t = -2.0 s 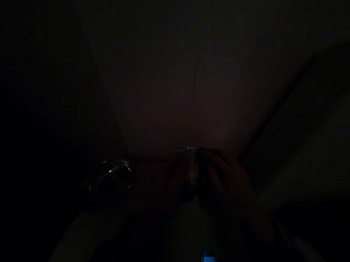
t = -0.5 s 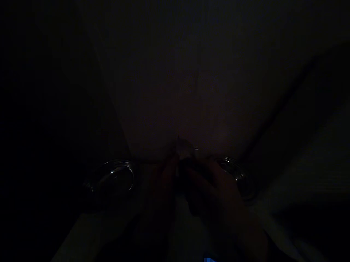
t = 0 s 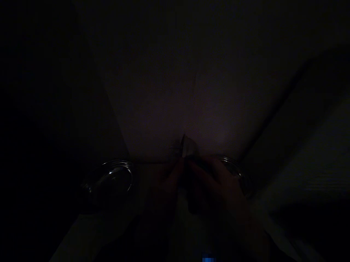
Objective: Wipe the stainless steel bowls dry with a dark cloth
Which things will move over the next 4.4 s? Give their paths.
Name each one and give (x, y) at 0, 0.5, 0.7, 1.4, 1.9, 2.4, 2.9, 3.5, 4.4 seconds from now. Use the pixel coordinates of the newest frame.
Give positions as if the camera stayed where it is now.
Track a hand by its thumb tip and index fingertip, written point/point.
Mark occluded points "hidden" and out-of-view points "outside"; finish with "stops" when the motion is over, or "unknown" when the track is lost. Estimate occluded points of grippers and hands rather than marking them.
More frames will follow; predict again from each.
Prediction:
stainless steel bowl: (186, 154) (190, 153) (194, 159) (192, 153) (188, 153) (190, 167) (187, 172) (186, 158) (191, 157)
dark cloth: (195, 186) (197, 185) (205, 175) (198, 186) (191, 180) (201, 178) (199, 181) (188, 187) (194, 191)
left hand: (186, 156)/(188, 158) (190, 158)/(192, 158) (197, 162)/(198, 162) (191, 159)/(195, 160) (176, 155)/(182, 155) (179, 152)/(187, 167) (179, 154)/(189, 172) (178, 157)/(183, 169) (185, 156)/(189, 166)
right hand: (198, 177)/(190, 159) (200, 176)/(193, 159) (210, 166)/(203, 151) (203, 176)/(194, 159) (190, 183)/(179, 169) (201, 171)/(195, 156) (200, 173)/(194, 159) (191, 182)/(183, 166) (194, 181)/(186, 166)

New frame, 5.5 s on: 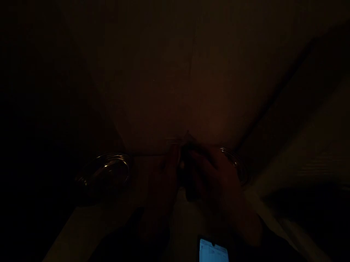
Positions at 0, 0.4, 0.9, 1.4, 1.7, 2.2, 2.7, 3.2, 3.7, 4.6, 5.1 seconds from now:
stainless steel bowl: (184, 156) (191, 161) (189, 162) (187, 151) (192, 162) (183, 155) (179, 151) (181, 146) (186, 148) (189, 149) (192, 168)
dark cloth: (191, 172) (202, 168) (201, 171) (193, 180) (202, 170) (192, 176) (192, 173) (186, 176) (192, 180) (194, 180) (202, 171)
left hand: (177, 145)/(186, 163) (184, 149)/(190, 164) (183, 149)/(191, 164) (180, 148)/(190, 165) (184, 149)/(193, 166) (176, 149)/(185, 153) (170, 148)/(177, 151) (172, 144)/(180, 152) (181, 147)/(188, 163) (183, 149)/(190, 163) (191, 149)/(194, 162)
right hand: (192, 165)/(186, 152) (204, 154)/(198, 145) (202, 159)/(195, 149) (195, 168)/(187, 157) (203, 157)/(196, 146) (191, 167)/(184, 157) (192, 168)/(185, 155) (185, 173)/(178, 161) (195, 165)/(187, 154) (197, 163)/(189, 154) (202, 156)/(195, 147)

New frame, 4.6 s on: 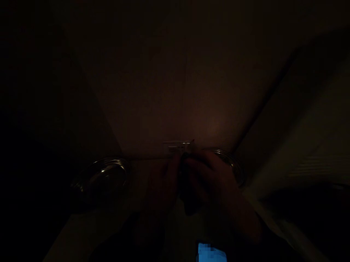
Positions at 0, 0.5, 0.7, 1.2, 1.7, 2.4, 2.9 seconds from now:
stainless steel bowl: (184, 154) (187, 173) (184, 165) (186, 161) (188, 167) (185, 162) (184, 156)
dark cloth: (189, 185) (197, 176) (191, 181) (193, 179) (197, 177) (191, 179) (187, 183)
left hand: (179, 154)/(186, 168) (187, 155)/(190, 167) (186, 153)/(189, 166) (187, 156)/(191, 162) (183, 152)/(188, 162) (182, 152)/(185, 161) (181, 153)/(181, 162)
right hand: (192, 168)/(184, 159) (197, 161)/(190, 152) (193, 166)/(187, 156) (194, 165)/(190, 153) (197, 161)/(191, 153) (194, 166)/(187, 158) (191, 170)/(184, 161)

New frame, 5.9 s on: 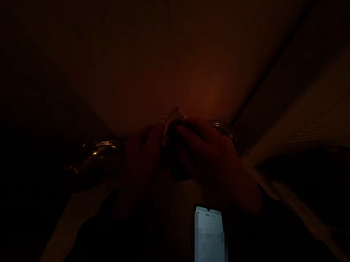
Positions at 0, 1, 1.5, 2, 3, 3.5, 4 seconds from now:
stainless steel bowl: (171, 127) (173, 122) (165, 120) (166, 125) (168, 134) (167, 132) (169, 122)
dark cloth: (177, 153) (177, 148) (164, 147) (162, 152) (180, 154) (177, 156) (162, 152)
left hand: (163, 123)/(169, 133) (165, 122)/(170, 127) (156, 129)/(164, 127) unknown
right hand: (180, 141)/(174, 129) (179, 145)/(172, 127) (176, 156)/(160, 132) (167, 152)/(156, 132) (185, 134)/(177, 119) (181, 138)/(174, 123) (163, 160)/(156, 146)

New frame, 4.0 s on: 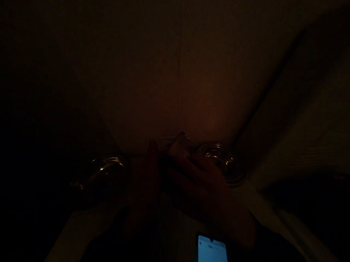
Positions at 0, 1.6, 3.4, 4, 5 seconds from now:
stainless steel bowl: (177, 149) (178, 162) hidden (172, 155) (180, 163)
dark cloth: (171, 176) (190, 172) (165, 173) (183, 170) (193, 174)
left hand: (153, 137)/(175, 155) (166, 143)/(177, 163) unknown
right hand: (172, 184)/(165, 170) (195, 154)/(189, 145) (173, 178)/(164, 161) (186, 167)/(175, 154) (187, 163)/(180, 148)

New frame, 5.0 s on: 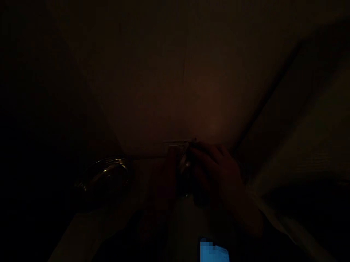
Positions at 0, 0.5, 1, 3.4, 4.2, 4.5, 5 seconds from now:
stainless steel bowl: (185, 166) (186, 167) (181, 160) (173, 148) (177, 150) (180, 167) (180, 162)
dark cloth: (198, 176) (198, 176) (188, 179) (185, 155) (193, 152) (193, 155) (193, 159)
left hand: (171, 146)/(183, 161) (174, 145)/(187, 164) (169, 144)/(182, 161) (166, 147)/(168, 152) (174, 148)/(179, 162) (176, 149)/(184, 164) (172, 150)/(176, 151)
right hand: (192, 166)/(185, 151) (196, 162)/(190, 148) (189, 169)/(180, 155) (183, 175)/(174, 158) (188, 171)/(175, 154) (192, 165)/(183, 149) (194, 163)/(188, 142)

